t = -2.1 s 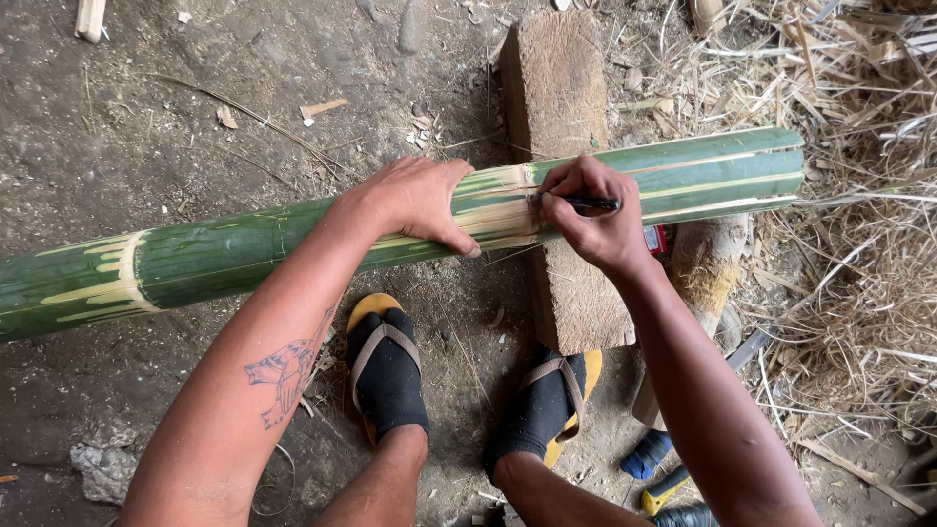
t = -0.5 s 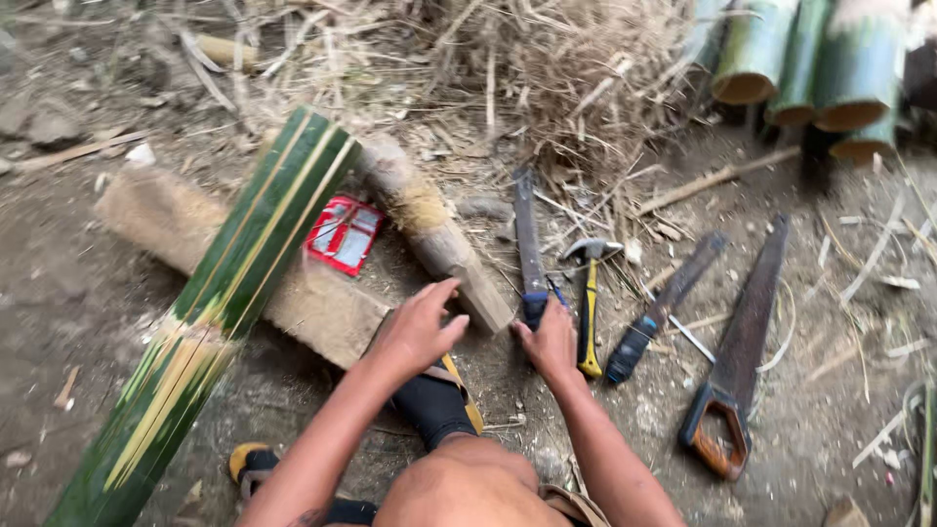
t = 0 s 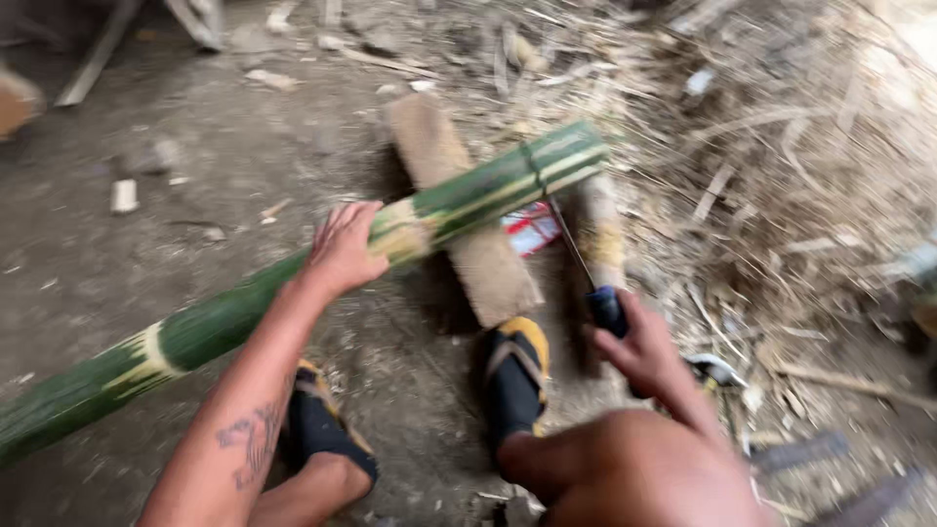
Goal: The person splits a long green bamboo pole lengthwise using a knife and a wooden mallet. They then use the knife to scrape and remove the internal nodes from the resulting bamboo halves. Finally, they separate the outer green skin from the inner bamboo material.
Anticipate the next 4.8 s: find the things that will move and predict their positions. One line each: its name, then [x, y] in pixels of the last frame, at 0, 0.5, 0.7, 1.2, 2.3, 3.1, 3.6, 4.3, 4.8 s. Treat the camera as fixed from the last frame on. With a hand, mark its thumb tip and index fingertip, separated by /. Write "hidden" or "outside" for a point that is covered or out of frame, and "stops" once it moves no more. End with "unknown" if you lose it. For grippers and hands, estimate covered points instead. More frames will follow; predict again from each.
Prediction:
long green bamboo pole: [293, 288] [280, 313] [271, 302] [317, 315] [157, 384] stops
blue and black pen: [677, 395] [643, 402] [643, 402] [643, 402] [643, 402] [643, 402] hidden hidden hidden
large knife with blue handle: [586, 274] [511, 249] [496, 221] [492, 241] [424, 105] [394, 114] [356, 146] [230, 232] [172, 303]
wooden log mallet: [602, 256] [602, 256] [602, 256] [602, 256] [627, 253] [549, 161] [530, 175] [534, 143] [548, 157]
left hand: [378, 259]/[371, 209] [234, 375]/[250, 329] [293, 338]/[264, 277] [349, 316]/[317, 274] [364, 48]/[374, 60] [304, 34]/[305, 41] [282, 45]/[297, 69] [102, 182]/[126, 205] [13, 299]/[30, 297]
right hand: [591, 332]/[601, 295] [498, 280]/[493, 244] [506, 239]/[499, 213] [494, 240]/[489, 243] [602, 270]/[603, 276] [538, 259]/[595, 196] [494, 252]/[501, 233] [430, 264]/[458, 225] [437, 264]/[461, 235]

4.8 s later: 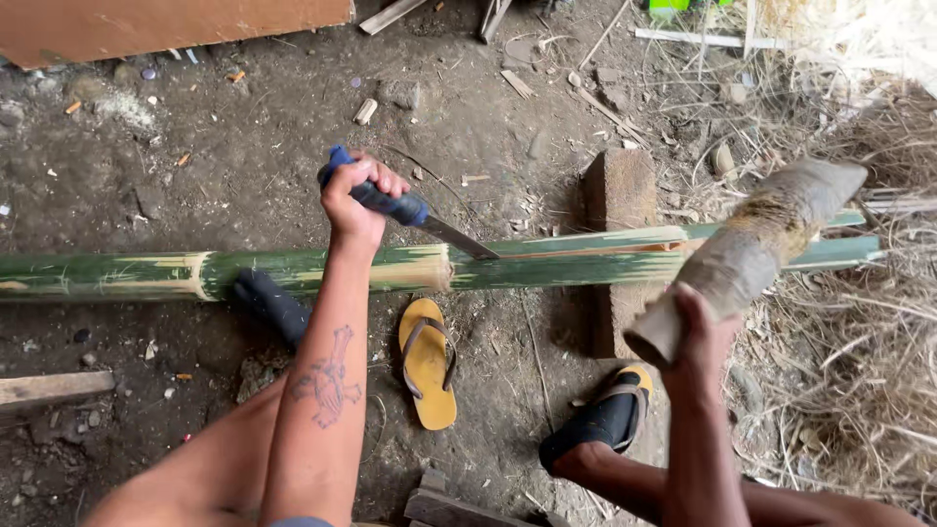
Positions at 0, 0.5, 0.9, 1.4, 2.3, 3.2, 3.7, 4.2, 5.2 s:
long green bamboo pole: [425, 268] [425, 268] [425, 268] [425, 268] [503, 260] [470, 259] [470, 259] [545, 270] [444, 269]
large knife with blue handle: [413, 212] [362, 222] [403, 205] [161, 232] [508, 199] [467, 211] [312, 235] [501, 273] [540, 186]
wooden log mallet: [747, 256] [608, 260] [418, 288] [464, 260] [624, 284] [540, 270] [498, 268] [483, 314] [576, 283]
left hand: [370, 154]/[374, 158] [307, 184]/[315, 180] [425, 210]/[421, 212] [66, 199]/[77, 192] [524, 173]/[522, 180] [451, 164]/[456, 162] [247, 204]/[251, 201] [525, 266]/[516, 256] [574, 134]/[563, 151]
right hand: [638, 291]/[654, 280] [565, 301]/[598, 291] [423, 344]/[444, 297] [425, 335]/[463, 314] [593, 343]/[620, 325] [515, 318]/[521, 311] [446, 317]/[470, 300] [457, 365]/[492, 326] [572, 345]/[581, 328]

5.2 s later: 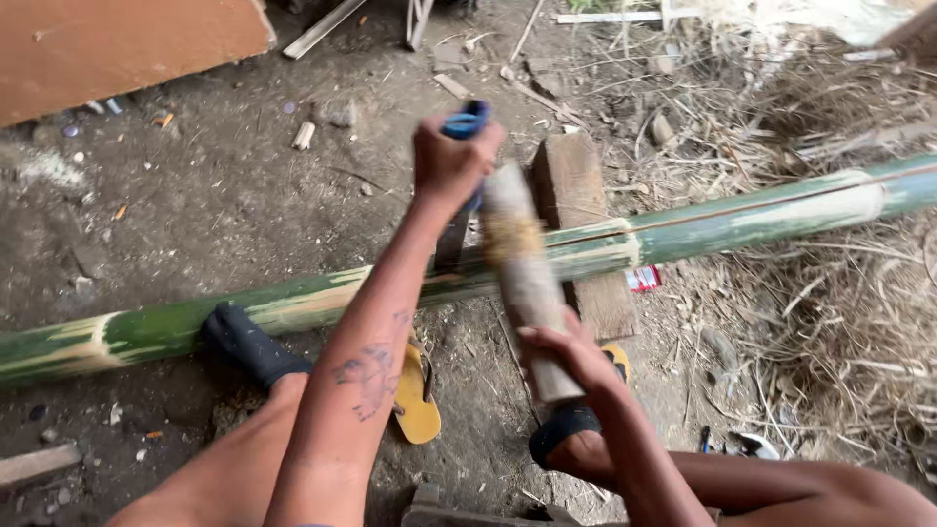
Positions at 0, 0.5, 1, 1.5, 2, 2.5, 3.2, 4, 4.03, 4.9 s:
long green bamboo pole: [468, 275] [468, 275] [468, 275] [468, 275] [468, 275] [407, 273] [601, 233] [532, 224] stops
large knife with blue handle: [466, 190] [379, 207] [319, 219] [151, 218] [131, 211] [288, 228] [562, 270] [456, 200] [468, 201] [339, 212]
wooden log mallet: [524, 278] [433, 276] [462, 267] [484, 221] [322, 266] [368, 289] [641, 257] [772, 253] [729, 252] [484, 244]
left hand: [487, 133]/[481, 152] [365, 154]/[369, 175] [286, 155]/[286, 161] [48, 146]/[56, 159] [57, 137]/[64, 148] [303, 220]/[275, 211] [595, 251]/[587, 251] [412, 160]/[423, 172] [451, 165]/[458, 176] [337, 180]/[332, 184]
right hand: [531, 340]/[541, 321] [441, 322]/[457, 305] [438, 299]/[438, 291] [466, 302]/[501, 279] [316, 333]/[351, 309] [386, 358]/[411, 310] [595, 321]/[642, 305] [698, 254]/[697, 255] [654, 262]/[657, 258] [464, 306]/[462, 301]

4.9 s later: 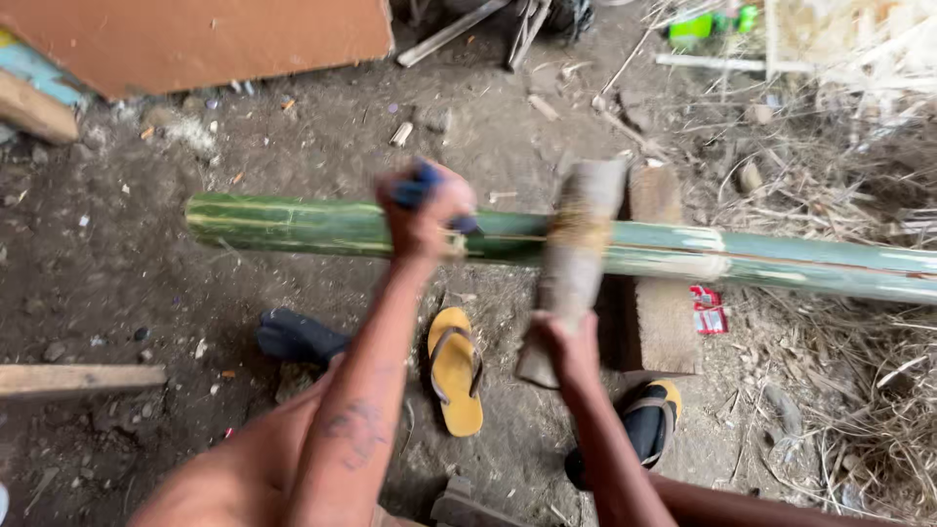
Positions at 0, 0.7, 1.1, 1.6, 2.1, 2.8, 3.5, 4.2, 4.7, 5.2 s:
long green bamboo pole: [534, 240] [534, 240] [500, 258] [503, 255] [570, 252] [896, 361] [896, 361] [623, 277] [624, 286] [633, 294]
large knife with blue handle: [451, 214] [373, 261] [367, 274] [310, 276] [355, 274] outside outside [804, 314] [750, 304] [745, 336]
wooden log mallet: [572, 266] [522, 284] [459, 296] [480, 293] [544, 300] outside outside hidden hidden hidden
left hand: [457, 184]/[449, 188] [341, 243]/[348, 247] [401, 252]/[396, 257] [240, 274]/[239, 273] [382, 260]/[378, 264] outside outside [545, 253]/[562, 242] [377, 257]/[326, 262] [428, 283]/[421, 293]
right hand: [536, 323]/[531, 318] [504, 345]/[537, 317] [443, 372]/[487, 326] [475, 373]/[509, 325] [536, 369]/[556, 339] outside outside [777, 338]/[795, 304] [738, 326]/[755, 306] [716, 350]/[743, 329]

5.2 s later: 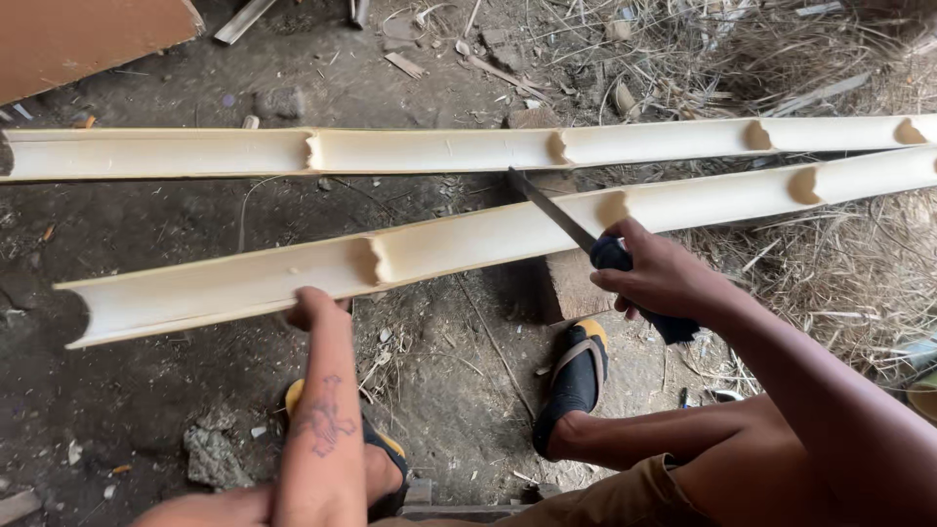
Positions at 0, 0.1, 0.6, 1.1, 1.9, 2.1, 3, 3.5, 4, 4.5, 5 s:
long green bamboo pole: [505, 233] [508, 224] [536, 192] [542, 197] [537, 196] [531, 200] [535, 208] [564, 186] [554, 198] [561, 200] [558, 192]
large knife with blue handle: [600, 252] [539, 251] [525, 285] [452, 338] [503, 306] [555, 273] [561, 239] [580, 218] [475, 342] [521, 300] [531, 266]
left hand: [293, 294]/[290, 306] [331, 289]/[329, 303] [312, 258]/[316, 267] [325, 267]/[327, 272] [328, 267]/[324, 267] [331, 268]/[327, 270] [332, 260]/[318, 259] [331, 258]/[320, 254] [332, 256]/[329, 254] [340, 249]/[339, 244] [339, 245]/[338, 243]
right hand: [579, 275]/[598, 244] [540, 279]/[553, 250] [556, 306]/[536, 281] [483, 354]/[474, 328] [529, 330]/[535, 315] [573, 298]/[576, 283] [571, 234]/[579, 221] [608, 234]/[610, 219] [523, 341]/[520, 324] [560, 301]/[565, 290] [548, 267]/[561, 253]

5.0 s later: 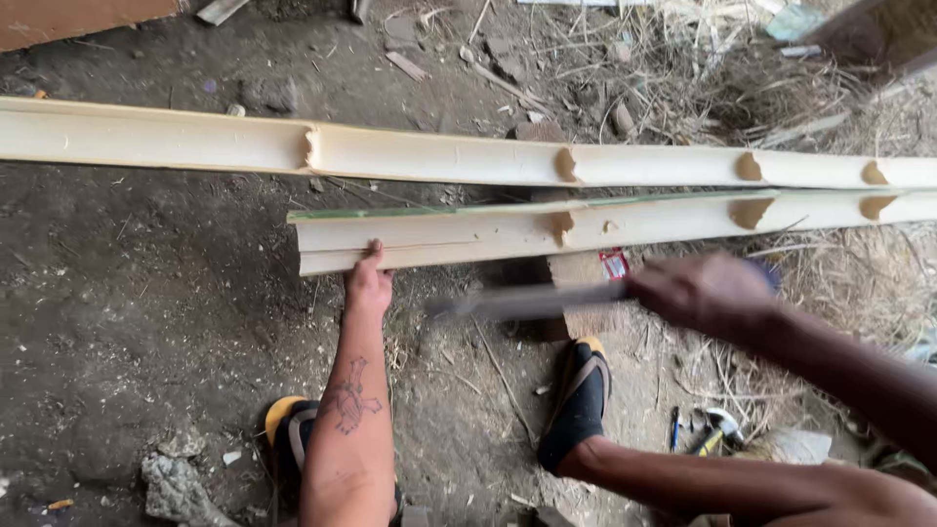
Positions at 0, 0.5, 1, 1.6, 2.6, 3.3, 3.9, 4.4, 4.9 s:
long green bamboo pole: [615, 222] [626, 218] [625, 216] [629, 226] [633, 220] [574, 224] [476, 236] [468, 231] [467, 238]
large knife with blue handle: [608, 293] [574, 331] [571, 337] [569, 345] [619, 310] [645, 320] [631, 309] [611, 302] [578, 330]
left hand: [376, 243]/[373, 240] [376, 243]/[368, 246] [381, 257]/[369, 255] [389, 264]/[380, 261] [389, 263]/[379, 257] [367, 270]/[360, 264] [437, 256]/[432, 253] [382, 266]/[377, 262] [362, 267]/[358, 264]
right hand: [628, 297]/[640, 284] [611, 348]/[617, 334] [613, 344]/[617, 335] [595, 354]/[604, 343] [641, 333]/[645, 325] [639, 338]/[659, 332] [618, 321]/[637, 326] [635, 337]/[632, 321] [592, 341]/[593, 333]

